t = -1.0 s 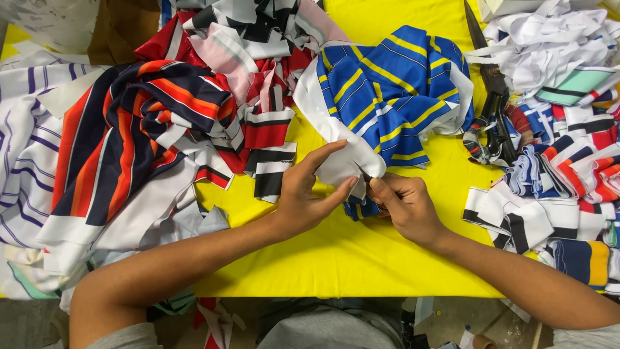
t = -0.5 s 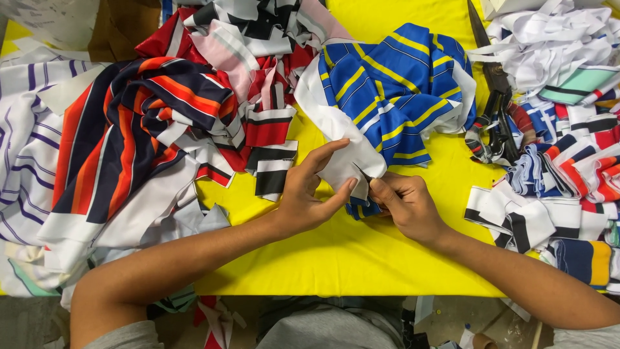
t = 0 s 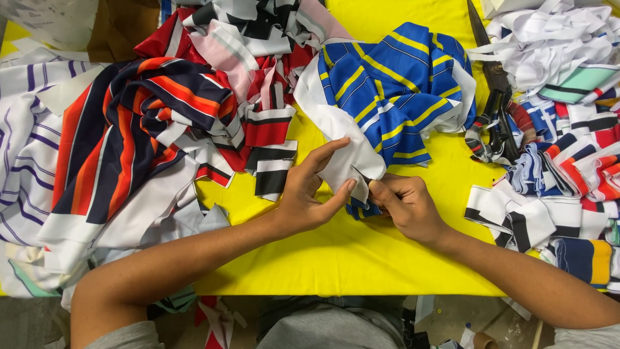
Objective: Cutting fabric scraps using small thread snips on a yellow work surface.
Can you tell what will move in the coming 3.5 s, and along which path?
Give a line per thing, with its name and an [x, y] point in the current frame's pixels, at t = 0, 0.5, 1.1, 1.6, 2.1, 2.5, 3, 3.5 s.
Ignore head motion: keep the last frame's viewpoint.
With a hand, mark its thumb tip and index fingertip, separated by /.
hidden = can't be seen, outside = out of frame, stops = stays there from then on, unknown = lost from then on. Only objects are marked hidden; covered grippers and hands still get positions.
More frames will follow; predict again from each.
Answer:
small black thread snips: [369, 181] [369, 183] [370, 183] [370, 183] [369, 184] [370, 184] [372, 182] [383, 161]
left hand: [355, 186]/[344, 141] [357, 193]/[349, 143] [359, 195]/[353, 144] [359, 200]/[354, 146] [365, 204]/[359, 145] [366, 208]/[359, 145] [369, 212]/[360, 146] [352, 166]/[349, 131]
right hand: [371, 183]/[382, 218] [371, 183]/[382, 219] [370, 183]/[386, 220] [372, 183]/[388, 219] [369, 186]/[388, 221] [371, 183]/[388, 219] [371, 180]/[387, 216] [390, 162]/[370, 177]

